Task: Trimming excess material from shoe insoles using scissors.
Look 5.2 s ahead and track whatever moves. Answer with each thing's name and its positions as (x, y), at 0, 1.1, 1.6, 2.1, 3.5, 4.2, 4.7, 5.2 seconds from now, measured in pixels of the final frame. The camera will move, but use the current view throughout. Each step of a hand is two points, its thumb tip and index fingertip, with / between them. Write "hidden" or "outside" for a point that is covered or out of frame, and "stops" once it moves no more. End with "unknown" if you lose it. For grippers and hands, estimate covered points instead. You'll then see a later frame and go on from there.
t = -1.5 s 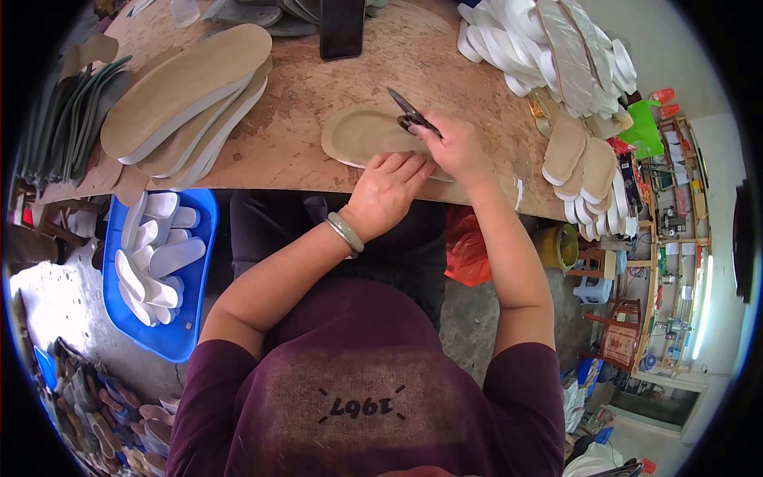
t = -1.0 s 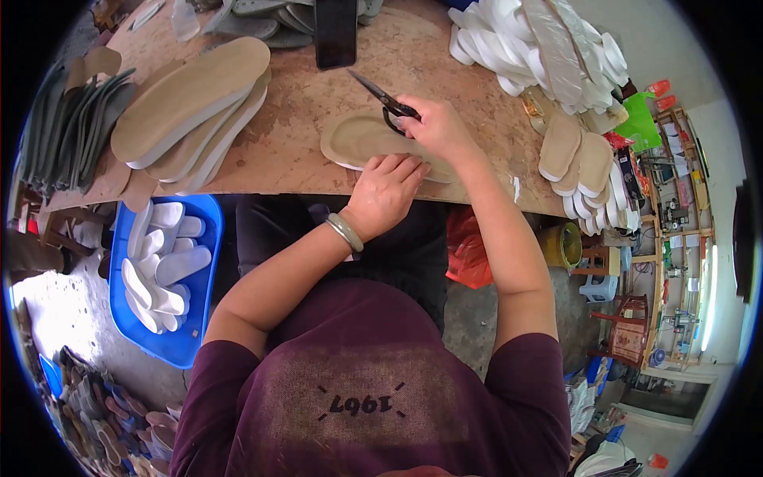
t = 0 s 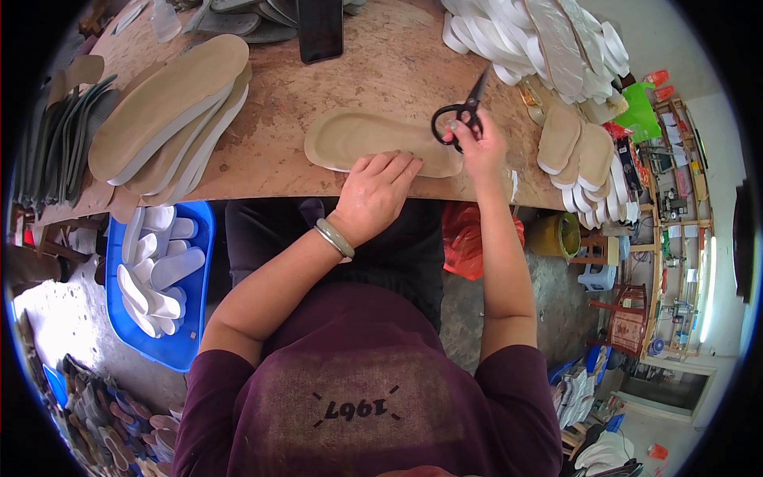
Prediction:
black-handled scissors: (465, 112) (441, 133) (388, 116) (483, 120) (441, 73) (457, 69) (454, 68) (418, 98)
tan insole on white sole: (381, 142) (379, 141) (376, 140) (383, 143) (414, 172) (413, 171) stops
left hand: (406, 183)/(418, 163) (407, 191)/(418, 167) (408, 190)/(419, 165) (422, 197)/(430, 168) (403, 198)/(398, 163) (446, 207)/(428, 148) (447, 204)/(428, 147) (408, 246)/(421, 179)
right hand: (450, 125)/(452, 112) (440, 142)/(437, 126) (401, 129)/(394, 110) (471, 136)/(471, 118) (429, 84)/(430, 74) (445, 78)/(449, 63) (443, 76)/(447, 71) (417, 121)/(422, 95)

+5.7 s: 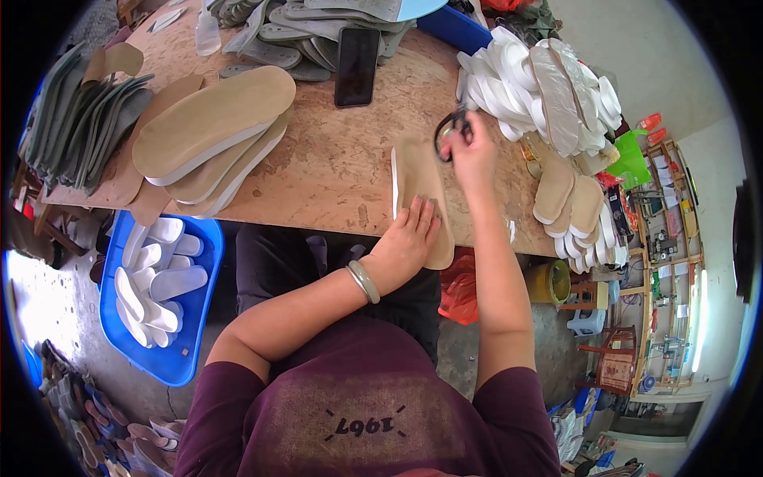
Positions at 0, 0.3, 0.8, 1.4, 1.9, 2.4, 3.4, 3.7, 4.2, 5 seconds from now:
black-handled scissors: (454, 126) (422, 115) (434, 136) (450, 101) (442, 107) (493, 188) (473, 179) (473, 183) (476, 181) (475, 159)
tan insole on white sole: (421, 203) (418, 203) (419, 201) (409, 200) (411, 204) (402, 214) (432, 193) (427, 192) (429, 190) (435, 192)
left hand: (422, 243)/(433, 216) (425, 244)/(435, 217) (426, 243)/(436, 215) (408, 243)/(423, 219) (404, 248)/(422, 224) (415, 143)/(414, 130) (398, 168)/(384, 172) (392, 164)/(388, 170) (390, 158)/(387, 166) (402, 175)/(390, 172)
right hand: (450, 132)/(455, 115) (426, 136)/(431, 114) (431, 153)/(436, 134) (445, 112)/(451, 96) (434, 115)/(437, 101) (489, 190)/(500, 172) (469, 180)/(476, 166) (472, 182)/(479, 169) (477, 182)/(483, 168) (470, 168)/(479, 149)

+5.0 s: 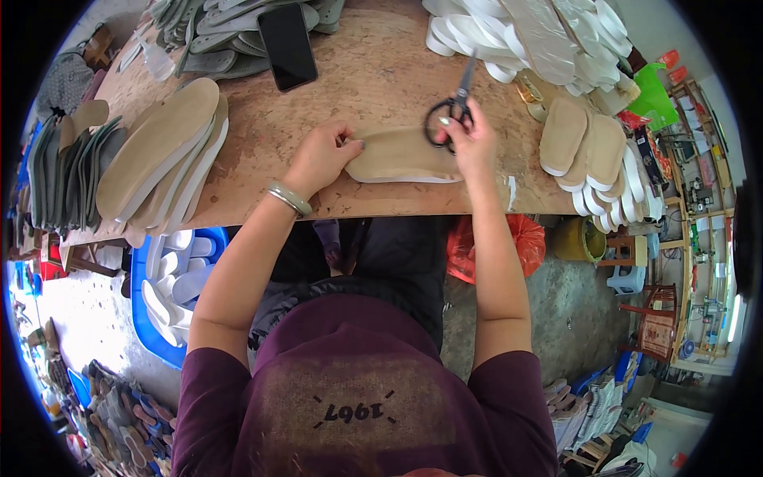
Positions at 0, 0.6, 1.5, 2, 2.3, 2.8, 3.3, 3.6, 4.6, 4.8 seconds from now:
black-handled scissors: (454, 110) (462, 134) (491, 103) (484, 135) stops
tan insole on white sole: (405, 156) (405, 164) (418, 158) (412, 187) (391, 198) (369, 223) (323, 188) (343, 192) (352, 180) (347, 193)
left hand: (361, 146)/(351, 144) (355, 151)/(345, 149) (357, 139)/(351, 142) (353, 144)/(348, 148) (338, 148)/(336, 149) (343, 138)/(348, 132) (332, 110)/(338, 105) (343, 123)/(356, 115) (339, 138)/(346, 128) (341, 137)/(349, 126)
right hand: (445, 122)/(452, 98) (467, 143)/(471, 121) (494, 117)/(485, 98) (470, 154)/(473, 134) (438, 198)/(435, 174) (419, 246)/(415, 227) (467, 220)/(460, 215) (491, 204)/(486, 199) (414, 154)/(411, 154) (430, 168)/(427, 167)

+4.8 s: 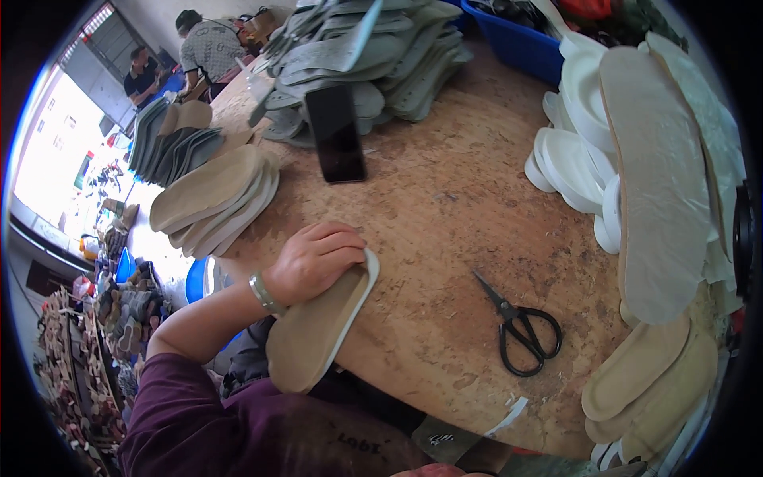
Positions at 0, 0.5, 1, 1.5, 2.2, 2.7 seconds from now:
tan insole on white sole: (320, 322) (327, 314) (316, 306) (312, 317) (300, 271) (299, 271)
dark blue plastic basin with handles: hidden (502, 432) (485, 466) (502, 338) (507, 302) (501, 289)
left hand: (353, 262)/(362, 254) (361, 249)/(370, 247) (363, 267)/(375, 265) (359, 309)/(368, 272) (329, 295)/(352, 274) (329, 298)/(352, 277)
right hand: (509, 303)/(508, 301) (492, 464)/(492, 458) outside (488, 414)/(497, 403) (516, 382)/(527, 367) (514, 371)/(529, 351)

